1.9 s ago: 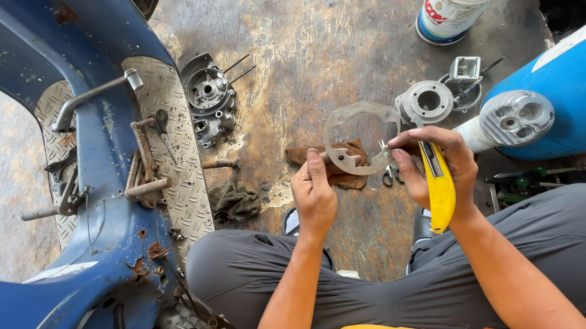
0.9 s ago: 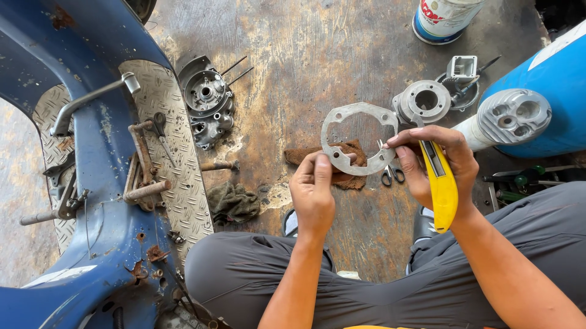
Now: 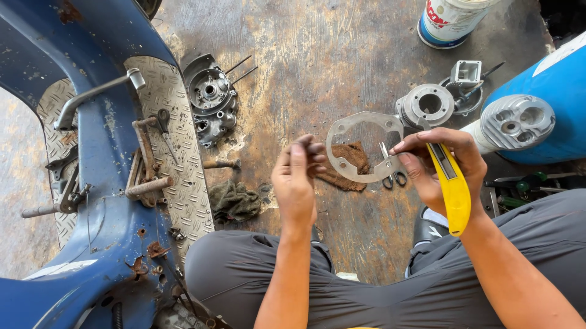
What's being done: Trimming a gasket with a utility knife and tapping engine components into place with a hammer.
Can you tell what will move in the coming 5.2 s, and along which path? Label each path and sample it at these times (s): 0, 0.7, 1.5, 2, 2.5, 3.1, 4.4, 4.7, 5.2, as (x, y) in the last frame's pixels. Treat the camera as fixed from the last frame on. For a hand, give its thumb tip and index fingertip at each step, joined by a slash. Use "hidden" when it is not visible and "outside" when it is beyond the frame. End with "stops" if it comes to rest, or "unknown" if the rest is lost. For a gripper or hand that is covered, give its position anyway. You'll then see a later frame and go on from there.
thin gray ring gasket: (364, 147) (368, 164) (374, 175) (377, 175) stops
yellow utility knife: (451, 186) (450, 167) (448, 170) (470, 186) (431, 198) (429, 200) (423, 203) stops
left hand: (303, 150)/(309, 137) (304, 147)/(320, 159) (338, 150)/(348, 146) (348, 161)/(356, 162) (356, 167)/(366, 147) (363, 175)/(373, 150) (361, 179)/(366, 158) stops
right hand: (403, 159)/(426, 138) (396, 145)/(410, 129) (393, 155)/(401, 133) (434, 146)/(427, 120) (389, 172)/(395, 156) (382, 179)/(389, 160) (382, 173)/(383, 164) stops

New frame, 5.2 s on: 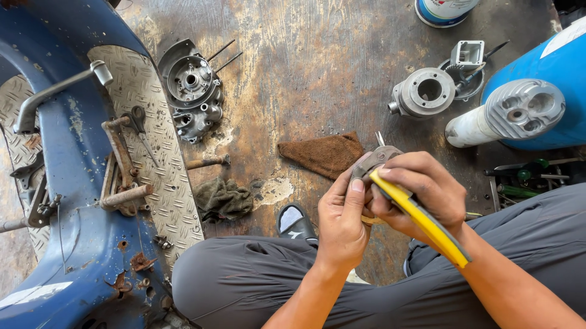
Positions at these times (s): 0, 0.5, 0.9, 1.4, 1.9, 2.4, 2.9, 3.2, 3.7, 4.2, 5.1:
thin gray ring gasket: (376, 178) (373, 179) (373, 179) (374, 178) (375, 178) (376, 179) (378, 183) (377, 185) (377, 185) (376, 185) (378, 190)
yellow utility knife: (422, 217) (422, 216) (423, 214) (425, 214) (424, 214) (427, 212) (434, 209) (432, 216) (429, 218) (424, 221) (454, 190)
right hand: (380, 182)/(379, 174) (376, 184)/(387, 172) (381, 178)/(391, 169) (381, 178)/(393, 168) (383, 178)/(393, 169) (386, 175)/(396, 164) (388, 175)/(403, 163) (380, 184)/(402, 171) (380, 185)/(397, 172) (378, 185)/(393, 174) (431, 150)/(444, 124)

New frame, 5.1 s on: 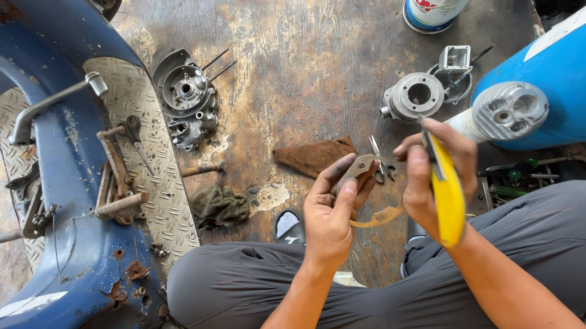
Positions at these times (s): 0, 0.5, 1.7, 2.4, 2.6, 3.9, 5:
thin gray ring gasket: (371, 190) (379, 184) (379, 172) (369, 167) (366, 172) (362, 175) (359, 177)
yellow utility knife: (444, 187) (448, 181) (450, 174) (433, 197) (420, 199) (408, 206) (408, 205)
left hand: (354, 184)/(352, 158) (295, 161)/(328, 168) (356, 171)/(360, 167) (344, 175)/(345, 156) (342, 174)/(347, 155) (348, 181)/(352, 158) (345, 176)/(350, 152)
right hand: (420, 149)/(431, 123) (392, 145)/(405, 126) (401, 135)/(411, 118) (395, 170)/(399, 139) (372, 177)/(381, 154) (364, 173)/(368, 166) (363, 172)/(371, 165)

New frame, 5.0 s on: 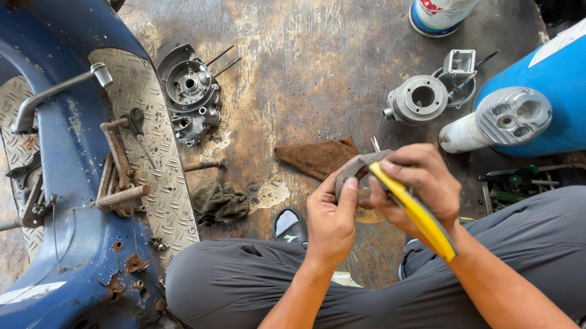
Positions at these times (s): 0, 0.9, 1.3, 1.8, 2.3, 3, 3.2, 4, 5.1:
yellow utility knife: (416, 209) (415, 210) (410, 214) (408, 214) (408, 214) (406, 217) (404, 219) (413, 212) (408, 215)
right hand: (372, 174)/(380, 167) (372, 173)/(377, 166) (367, 178)/(372, 172) (368, 178)/(369, 173) (369, 179)/(372, 173) (364, 182)/(366, 178) (361, 183)/(365, 178) (374, 174)/(376, 171) (366, 175)/(372, 172)

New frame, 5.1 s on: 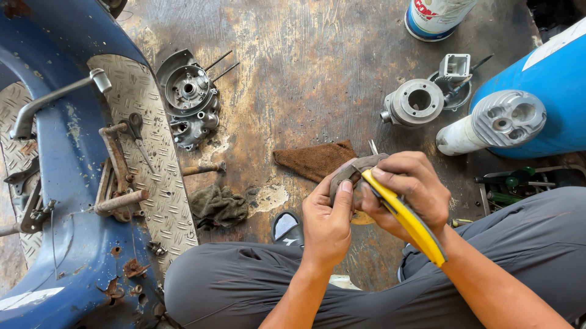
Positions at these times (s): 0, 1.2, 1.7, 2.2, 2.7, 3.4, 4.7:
right hand: (365, 177)/(371, 174) (366, 183)/(369, 177) (367, 179)/(373, 174) (364, 184)/(367, 180) (361, 187)/(363, 182) (360, 191)/(364, 184) (372, 180)/(381, 172)

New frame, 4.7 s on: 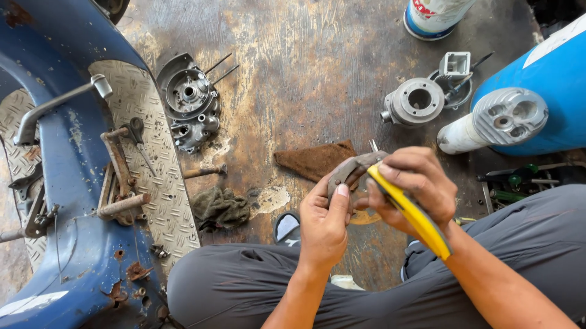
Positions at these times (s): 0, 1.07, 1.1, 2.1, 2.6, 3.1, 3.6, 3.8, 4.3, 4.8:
thin gray ring gasket: (362, 183) (360, 185) (361, 183) (361, 182) (361, 183) (361, 183) (362, 187) (365, 190) (373, 191) (365, 188)
yellow utility knife: (412, 210) (406, 217) (409, 211) (407, 213) (411, 210) (407, 210) (412, 205) (438, 185) (449, 183) (456, 208)
left hand: (342, 187)/(351, 159) (342, 187)/(351, 162) (343, 187)/(351, 161) (343, 185)/(353, 159) (346, 186)/(355, 158) (346, 186)/(355, 162) (344, 185)/(355, 161) (350, 184)/(354, 161) (309, 167)/(322, 151) (339, 179)/(344, 162)
right hand: (369, 178)/(377, 171) (368, 178)/(376, 172) (368, 177)/(376, 170) (364, 185)/(367, 178) (363, 181)/(372, 173) (363, 181)/(368, 171) (369, 180)/(379, 167) (412, 148)/(422, 124) (393, 158)/(401, 137) (427, 178)/(426, 136)

